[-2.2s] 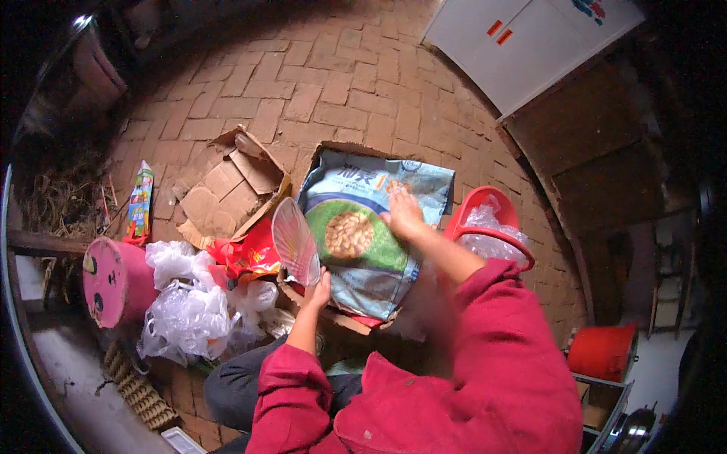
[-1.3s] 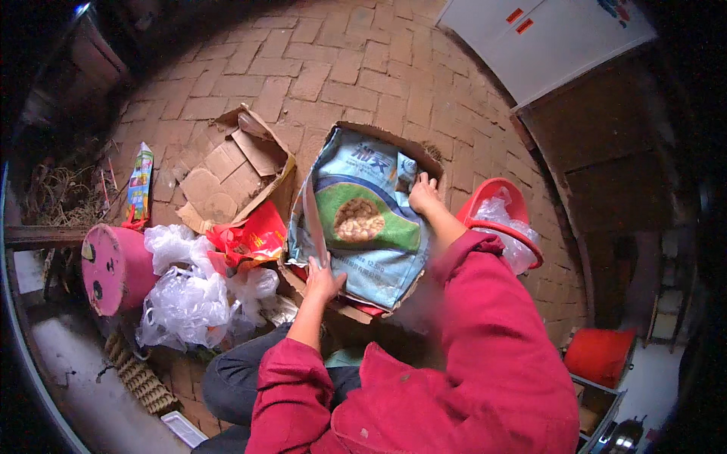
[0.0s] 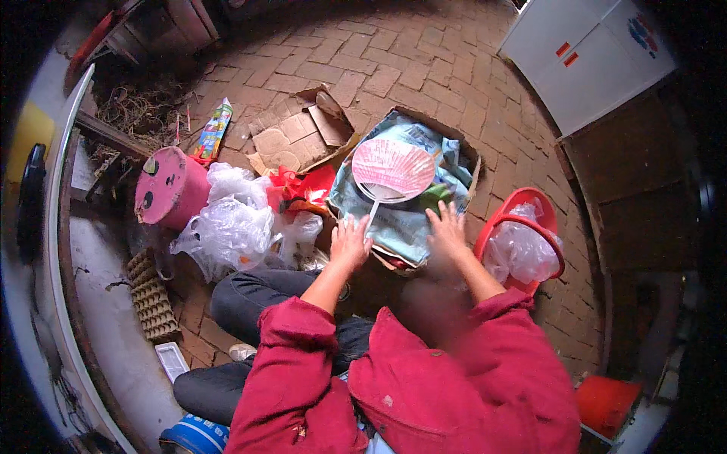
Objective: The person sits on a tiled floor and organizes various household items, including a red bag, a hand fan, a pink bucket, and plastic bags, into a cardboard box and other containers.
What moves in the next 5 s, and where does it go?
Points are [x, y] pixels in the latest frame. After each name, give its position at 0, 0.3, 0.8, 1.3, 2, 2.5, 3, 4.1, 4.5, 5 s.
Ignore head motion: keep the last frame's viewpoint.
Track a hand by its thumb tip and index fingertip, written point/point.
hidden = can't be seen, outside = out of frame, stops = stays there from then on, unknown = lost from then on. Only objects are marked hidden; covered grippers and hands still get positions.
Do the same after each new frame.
pink round hand fan: [393, 171] [393, 171] [393, 171] [425, 183] [420, 154] [215, 71] [123, 248] hidden hidden [106, 300]
light blue printed sack: [404, 200] [412, 198] [424, 195] [390, 177] [386, 168] [194, 124] [134, 278] [156, 289] stops
yellow-sided cardboard box: [404, 199] [404, 199] [404, 199] [404, 199] [397, 180] [218, 136] [139, 275] [162, 292] stops
left hand: [374, 242]/[367, 218] [376, 226]/[355, 195] [378, 238]/[362, 210] [388, 230]/[384, 217] [324, 206]/[317, 213] [169, 214]/[196, 212] [161, 304]/[174, 297] [179, 335]/[190, 338] [126, 312]/[130, 315] [120, 337]/[119, 335]
right hand: [429, 239]/[435, 208] [434, 248]/[446, 215] [427, 235]/[432, 232] [448, 226]/[465, 212] [465, 217]/[465, 219] [300, 93]/[294, 92] [166, 261]/[172, 256] [196, 303]/[211, 306] [201, 290]/[215, 282] [202, 291]/[212, 285]

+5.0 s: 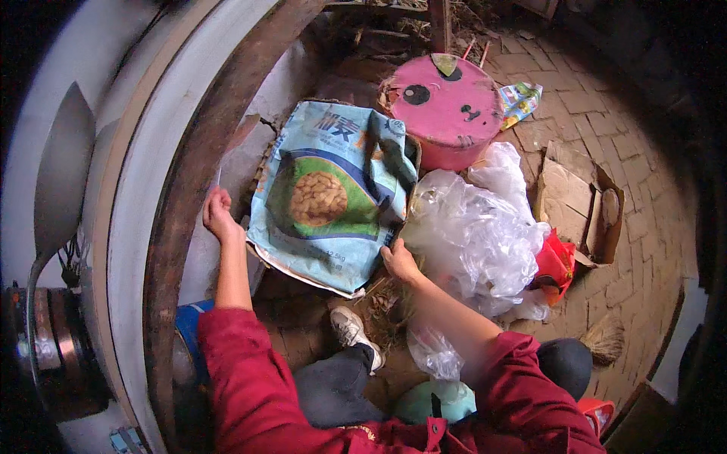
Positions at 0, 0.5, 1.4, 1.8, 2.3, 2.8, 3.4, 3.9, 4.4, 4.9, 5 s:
pink round hand fan: [240, 135] [349, 181] [335, 174] [326, 173] [261, 144] [305, 60] [297, 64] stops
light blue printed sack: [326, 196] [326, 205] [329, 213] [327, 208] [291, 168] [323, 79] [319, 83] stops
yellow-sided cardboard box: [334, 202] [333, 200] [335, 202] [331, 201] [301, 172] [329, 92] [326, 97] stops
left hand: [218, 194]/[220, 189] [308, 266]/[308, 258] [288, 252]/[264, 247] [318, 266]/[326, 267] [267, 250]/[268, 245] [289, 145]/[292, 144] [289, 132]/[304, 145] [341, 208]/[334, 206] [366, 282]/[362, 261] [420, 333]/[422, 303] [417, 330]/[419, 298]
right hand: [383, 248]/[395, 248] [383, 239]/[399, 241] [390, 234]/[398, 236] [385, 236]/[392, 236] [334, 193]/[344, 200] [348, 111]/[357, 99] [357, 186]/[355, 184] [448, 204]/[441, 205] [612, 275]/[605, 273] [509, 271]/[526, 223] [509, 266]/[510, 224]

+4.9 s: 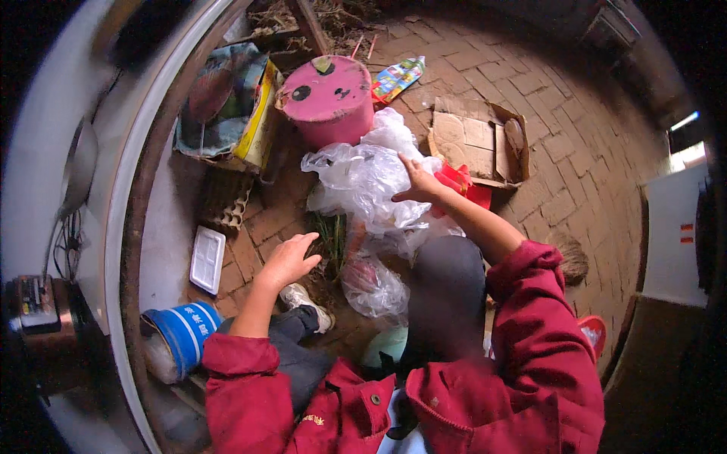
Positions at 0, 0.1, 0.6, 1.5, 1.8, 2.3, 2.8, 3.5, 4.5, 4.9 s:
red printed tote bag: [461, 187] [461, 187] [461, 187] [461, 187] [457, 195] [471, 119] [297, 190] [325, 189] [342, 231] [320, 211]
left hand: [317, 256]/[314, 233] [316, 255]/[312, 231] [311, 253]/[311, 233] [324, 288]/[321, 270] [338, 291]/[334, 273] [350, 242]/[345, 226] [259, 218]/[286, 195] [293, 248]/[281, 234] [270, 228]/[270, 223] [236, 229]/[244, 227]
right hand: [398, 199]/[400, 158] [399, 198]/[390, 165] [501, 246]/[500, 247] [477, 256]/[480, 250] [445, 204]/[449, 196] [506, 152]/[501, 136] [360, 240]/[338, 221] [387, 194]/[378, 197] [389, 161]/[382, 157] [392, 143]/[410, 127]

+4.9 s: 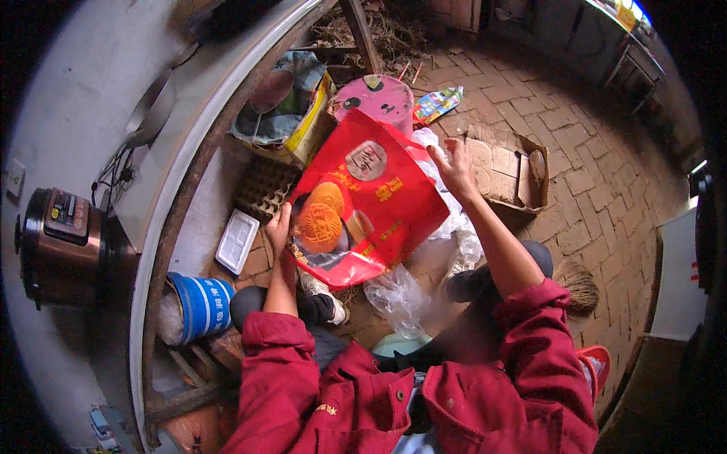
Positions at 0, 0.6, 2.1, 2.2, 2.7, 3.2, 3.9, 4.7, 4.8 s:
red printed tote bag: [361, 202] [357, 197] [384, 190] [374, 194] [367, 221] [352, 211] [346, 233] [380, 201] [360, 202]
left hand: [284, 203]/[290, 204] [287, 202]/[288, 204] [327, 204]/[326, 185] [322, 211]/[315, 193] [314, 204]/[306, 199] [274, 192]/[279, 195] [289, 196]/[295, 195] [316, 192]/[315, 175] [290, 196]/[289, 181]
right hand: [431, 150]/[447, 140] [412, 186]/[426, 180] [461, 170]/[463, 174] [456, 161]/[460, 167] [398, 166]/[397, 173] [403, 168]/[394, 162] [381, 202]/[377, 193] [400, 149]/[403, 135] [416, 156]/[438, 156]

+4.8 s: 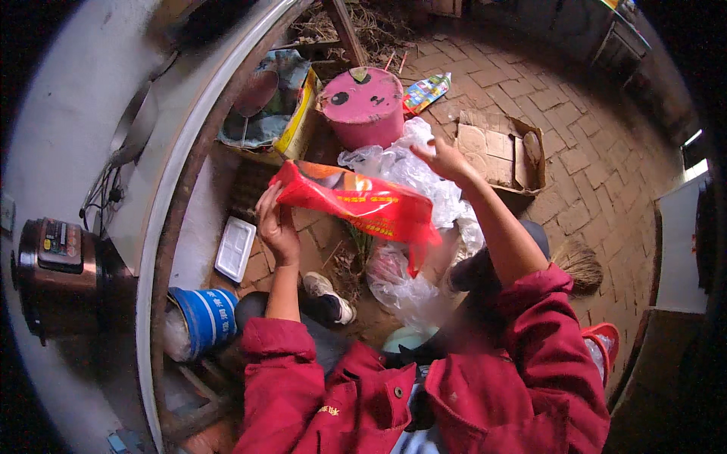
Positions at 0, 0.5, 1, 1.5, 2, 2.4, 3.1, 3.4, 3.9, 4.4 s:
red printed tote bag: [358, 201] [359, 169] [368, 183] [354, 189] [369, 209] [390, 195] [361, 175] [374, 188] [364, 190] [348, 203]
left hand: [285, 201]/[282, 185] [279, 209]/[281, 205] [300, 196]/[300, 204] [285, 202]/[290, 200] [292, 200]/[295, 210] [314, 210]/[329, 203] [280, 206]/[299, 205] [309, 206]/[312, 203] [304, 201]/[298, 209] [309, 210]/[303, 218]
right hand: [410, 148]/[433, 145] [420, 141]/[418, 128] [406, 153]/[405, 148] [391, 179]/[387, 164] [406, 158]/[408, 172] [437, 130]/[426, 138] [417, 159]/[414, 157] [409, 164]/[404, 158] [412, 157]/[413, 153] [382, 186]/[373, 149]

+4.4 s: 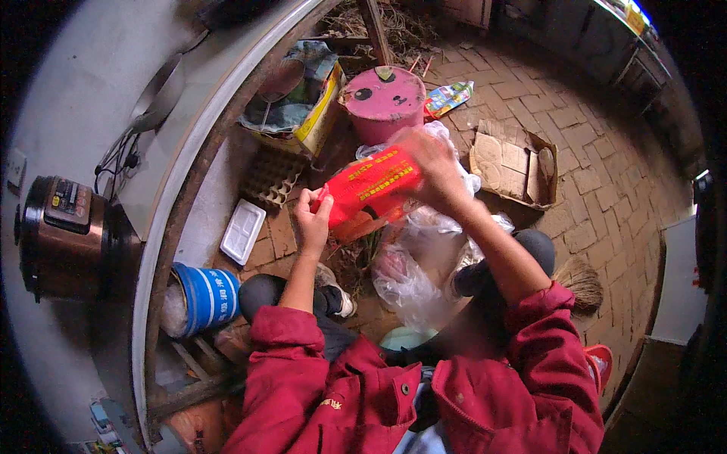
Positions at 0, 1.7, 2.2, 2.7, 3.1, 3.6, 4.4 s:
red printed tote bag: [369, 192] [376, 169] [372, 163] [377, 146] [395, 197] [386, 193] [377, 167]
left hand: [329, 195]/[322, 202] [324, 182]/[332, 177] [344, 199]/[345, 185] [361, 201]/[373, 195] [342, 180]/[366, 184] [363, 208]/[378, 205] [332, 200]/[379, 195]
right hand: [404, 179]/[400, 142] [422, 165]/[416, 160] [436, 153]/[427, 154] [405, 176]/[397, 158] [405, 201]/[398, 194] [405, 202]/[394, 193] [405, 171]/[397, 166]

